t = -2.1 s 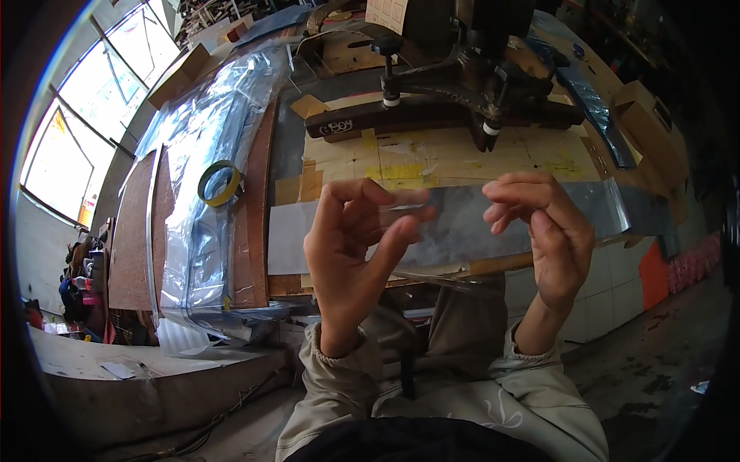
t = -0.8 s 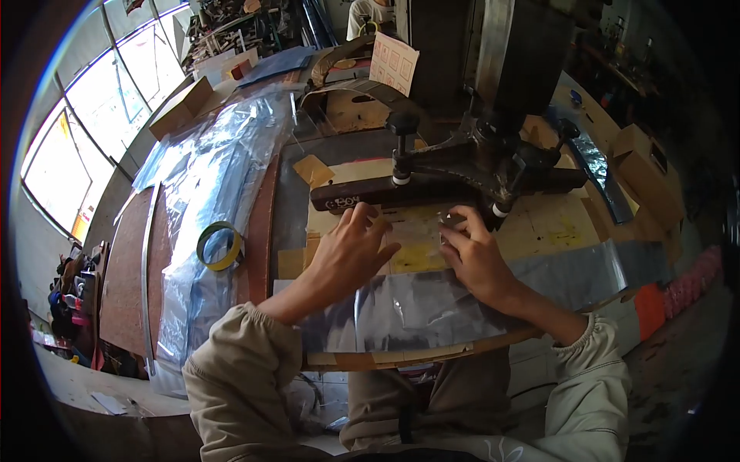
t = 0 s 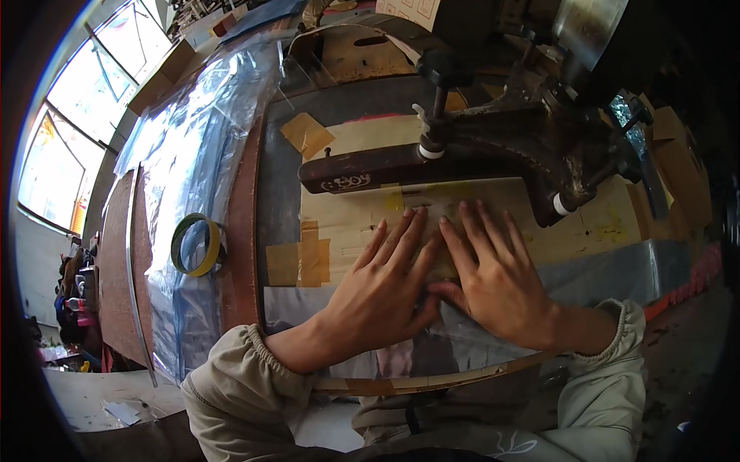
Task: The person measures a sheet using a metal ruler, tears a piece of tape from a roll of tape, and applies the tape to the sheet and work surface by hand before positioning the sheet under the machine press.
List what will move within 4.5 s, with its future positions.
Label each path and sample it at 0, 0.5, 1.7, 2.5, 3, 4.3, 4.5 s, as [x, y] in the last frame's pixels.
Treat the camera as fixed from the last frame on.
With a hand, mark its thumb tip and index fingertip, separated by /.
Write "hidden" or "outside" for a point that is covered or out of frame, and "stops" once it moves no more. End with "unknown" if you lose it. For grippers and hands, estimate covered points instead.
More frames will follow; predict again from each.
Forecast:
left hand: [430, 294]/[435, 234] [430, 285]/[431, 233] [426, 273]/[429, 225] [422, 275]/[422, 230] [423, 272]/[417, 231] [420, 258]/[416, 220] [420, 258]/[417, 220]
right hand: [429, 285]/[451, 225] [442, 268]/[457, 216] [451, 259]/[464, 215] [454, 265]/[461, 215] [448, 264]/[463, 215] [453, 249]/[462, 205] [457, 256]/[464, 213]

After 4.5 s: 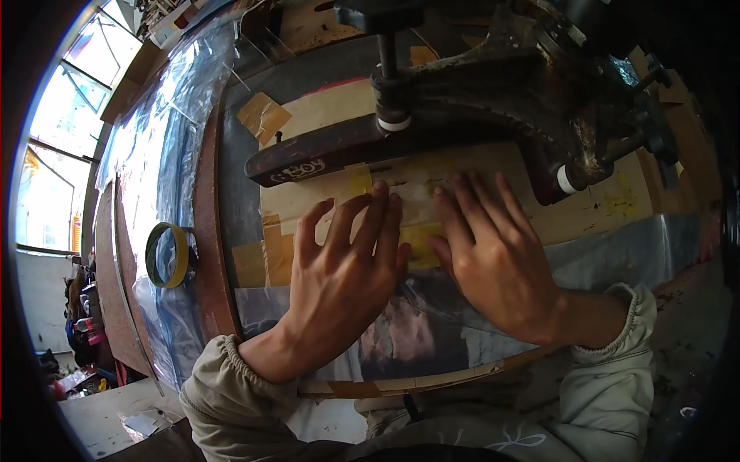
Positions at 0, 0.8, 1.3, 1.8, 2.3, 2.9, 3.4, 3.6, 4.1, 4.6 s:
left hand: [395, 248]/[387, 204] [389, 244]/[384, 198] [385, 238]/[381, 194] [385, 236]/[382, 194] [382, 235]/[380, 196] [379, 234]/[384, 189] [373, 238]/[379, 190] [375, 235]/[381, 192] [376, 240]/[377, 200] [377, 234]/[378, 193]
right hand: [440, 242]/[446, 191] [435, 242]/[446, 192] [436, 238]/[444, 187] [431, 239]/[442, 186] [433, 238]/[442, 186] [427, 233]/[445, 187] [431, 232]/[443, 185] [430, 227]/[445, 183] stops

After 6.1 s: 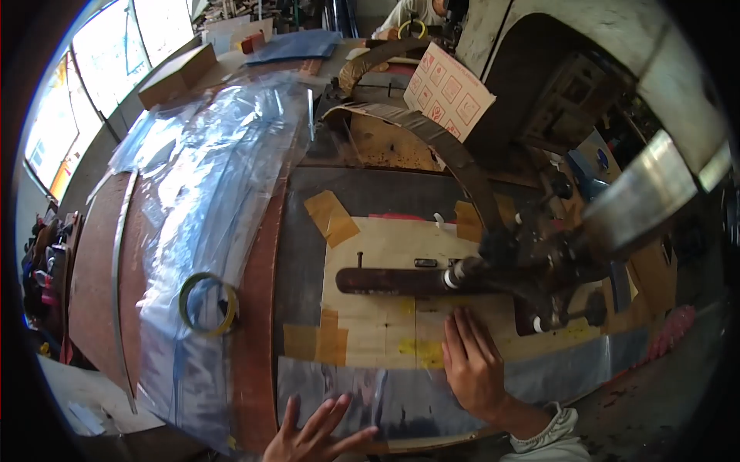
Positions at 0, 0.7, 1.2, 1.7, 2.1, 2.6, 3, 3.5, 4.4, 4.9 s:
left hand: [349, 452]/[372, 426] [353, 432]/[368, 401] [351, 439]/[361, 409] [345, 442]/[353, 414] [347, 445]/[352, 419] unknown
right hand: [446, 344]/[453, 318] [450, 361]/[457, 346] [448, 350]/[453, 330] [450, 348]/[450, 321] [449, 348]/[449, 318] [453, 344]/[453, 317] [449, 344]/[450, 320] [448, 348]/[452, 332] [455, 360]/[458, 348] [458, 368]/[462, 355]

